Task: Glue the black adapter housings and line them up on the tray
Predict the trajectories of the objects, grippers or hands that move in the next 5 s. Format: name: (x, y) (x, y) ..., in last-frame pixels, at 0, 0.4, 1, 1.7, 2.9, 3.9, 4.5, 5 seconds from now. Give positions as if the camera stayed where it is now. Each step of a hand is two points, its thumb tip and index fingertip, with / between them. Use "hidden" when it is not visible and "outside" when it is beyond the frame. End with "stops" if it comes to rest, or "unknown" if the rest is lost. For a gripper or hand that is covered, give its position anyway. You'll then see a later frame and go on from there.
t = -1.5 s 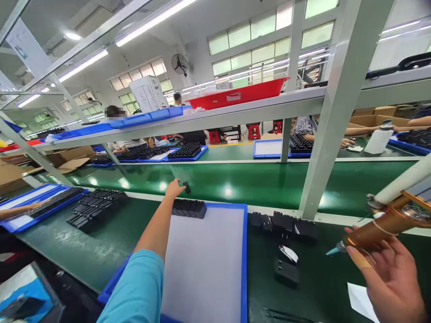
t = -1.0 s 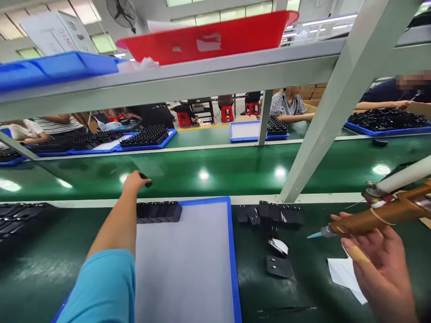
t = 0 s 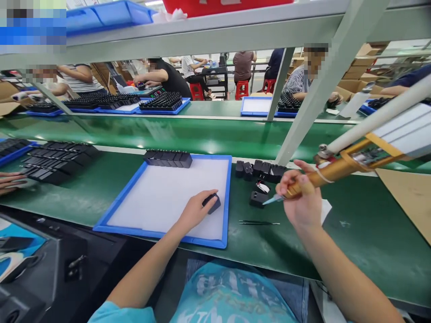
gold glue dispenser: (350, 163) (291, 132) (296, 137) (291, 136) (297, 138) (295, 140) (338, 167) (336, 157)
black adapter housing: (212, 203) (211, 203) (210, 206) (211, 206) (213, 194) (218, 192) (213, 205) (211, 207)
left hand: (216, 199)/(218, 192) (212, 206)/(210, 189) (203, 200)/(206, 196) (214, 214)/(209, 199) (215, 200)/(210, 188) (220, 198)/(216, 184) (214, 210)/(213, 197) (215, 211)/(213, 198)
right hand: (299, 174)/(297, 163) (244, 148)/(248, 141) (245, 154)/(252, 145) (245, 152)/(251, 144) (255, 163)/(254, 153) (264, 168)/(253, 152) (306, 183)/(329, 167) (316, 193)/(343, 178)

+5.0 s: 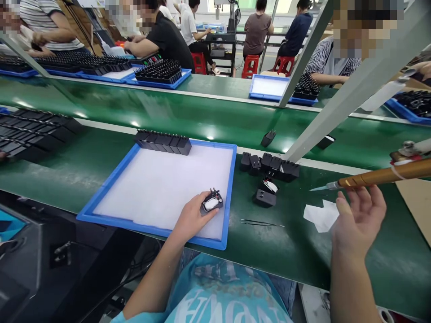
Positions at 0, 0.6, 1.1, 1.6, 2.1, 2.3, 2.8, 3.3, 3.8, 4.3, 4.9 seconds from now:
gold glue dispenser: (404, 171) (383, 142) stops
black adapter housing: (211, 203) (214, 207) (214, 211) (214, 213) (214, 214) (214, 214) (214, 211) (208, 204) (216, 204) (209, 206) (213, 203)
black tweezers: (263, 223) (247, 218) (226, 213) (235, 213) (237, 215) (237, 215) (237, 214) (247, 216) (252, 216) (254, 225) (254, 225)
black adapter housing: (268, 138) (268, 138) (268, 138) (268, 138) (268, 138) (268, 138) (268, 138) (268, 138) (268, 138) (268, 138) (171, 115)
left hand: (216, 207)/(214, 193) (218, 212)/(220, 197) (216, 215)/(223, 200) (217, 218)/(225, 204) (218, 219)/(225, 205) (217, 219)/(225, 205) (217, 218)/(224, 202) (216, 208)/(216, 190) (214, 207)/(228, 190) (218, 208)/(222, 203) (221, 212)/(226, 208)
right hand: (335, 201)/(375, 189) (264, 227)/(260, 224) (245, 220)/(236, 213) (251, 219)/(244, 214) (249, 219)/(243, 214) (246, 220)/(241, 215) (244, 216)/(237, 211) (251, 221)/(246, 214) (259, 221)/(259, 222) (209, 135)/(210, 129) (184, 127)/(185, 122)

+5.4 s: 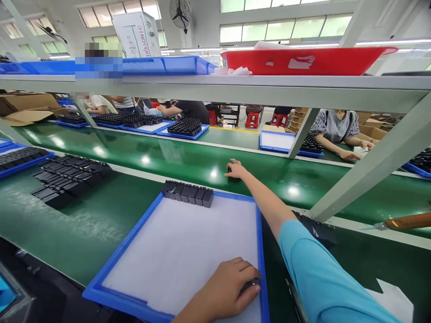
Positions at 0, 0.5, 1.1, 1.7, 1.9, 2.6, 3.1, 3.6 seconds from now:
gold glue dispenser: (414, 222) (414, 222) (414, 222) (414, 222) (414, 222) (414, 222) outside outside
black adapter housing: (251, 284) (248, 286) (223, 285) (216, 268) (172, 213) (161, 196) stops
black adapter housing: (312, 276) (312, 276) (312, 276) (312, 276) (312, 276) (312, 276) (289, 266) (261, 262)
black adapter housing: (229, 168) (237, 169) outside (346, 296) (335, 285) (341, 299) stops
open black adapter housing with white insert: (234, 167) (244, 181) outside (360, 304) (349, 295) (357, 301) stops
left hand: (259, 292)/(262, 285) (259, 302)/(259, 279) (218, 268)/(229, 256) (220, 262)/(212, 241) (183, 214)/(174, 205) (253, 245)/(249, 224) (298, 279)/(319, 280) (261, 313)/(270, 284)
right hand: (227, 174)/(228, 170) (232, 170)/(232, 165) outside/(358, 305) (334, 292)/(328, 281) (326, 284)/(321, 273) outside (407, 225)/(428, 204) (424, 255)/(421, 237)

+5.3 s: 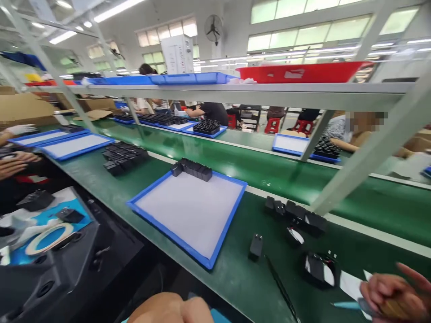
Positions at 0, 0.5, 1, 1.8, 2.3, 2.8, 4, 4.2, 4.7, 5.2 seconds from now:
gold glue dispenser: hidden outside outside outside outside outside (427, 251) (430, 254) outside outside
black adapter housing: (256, 247) (256, 247) (256, 247) (249, 249) (250, 255) (252, 263) (261, 266) (262, 266) (246, 250) (238, 241)

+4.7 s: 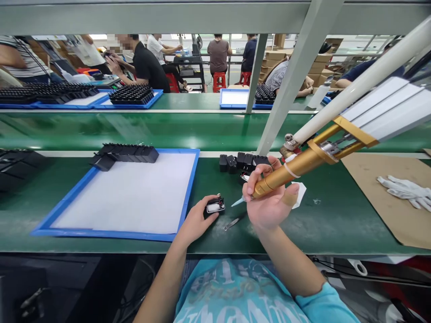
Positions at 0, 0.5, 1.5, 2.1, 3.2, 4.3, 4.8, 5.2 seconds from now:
gold glue dispenser: (317, 154) (322, 157) (325, 160) stops
black adapter housing: (215, 206) (208, 202) (210, 199) (210, 199) (211, 201) (216, 207) (220, 207) (199, 214)
left hand: (213, 212)/(216, 196) (214, 204)/(201, 188) (211, 205)/(209, 191) (211, 204)/(208, 190) (215, 209)/(210, 186) (220, 203)/(222, 200) (220, 204)/(212, 189) (194, 199)/(202, 188)
right hand: (299, 182)/(271, 161) (307, 179)/(281, 162) (310, 179)/(285, 163) stops

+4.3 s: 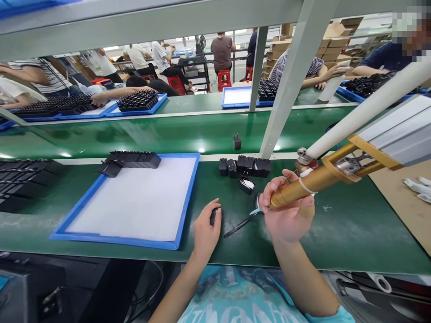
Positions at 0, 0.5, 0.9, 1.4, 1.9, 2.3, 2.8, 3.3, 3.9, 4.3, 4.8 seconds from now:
gold glue dispenser: (330, 172) (329, 172) (327, 172) (324, 174) (326, 171) (326, 172) (333, 171) (329, 170) (321, 169) (310, 165) (308, 166)
black adapter housing: (213, 215) (218, 215) (194, 224) (169, 178) (157, 157) (160, 162) stops
black adapter housing: (237, 142) (237, 142) (237, 142) (237, 142) (237, 142) (188, 138) (209, 202) (211, 216) (213, 220) (214, 217) (217, 223)
left hand: (219, 211)/(221, 207) (219, 211)/(212, 195) (190, 208)/(201, 195) (177, 179)/(169, 165) (169, 154)/(167, 151) (198, 145)/(191, 132) (212, 211)/(220, 189) (218, 212)/(222, 203) (209, 214)/(210, 203) (220, 220)/(215, 207) (223, 225)/(219, 210)
right hand: (311, 193)/(285, 173) (311, 194)/(285, 174) (314, 194)/(286, 172) (310, 192)/(291, 176) (306, 191)/(287, 175) (304, 192)/(287, 176) (304, 194)/(286, 181) (303, 194)/(285, 182) (296, 192)/(282, 179) (287, 192)/(258, 172) (285, 192)/(258, 181)

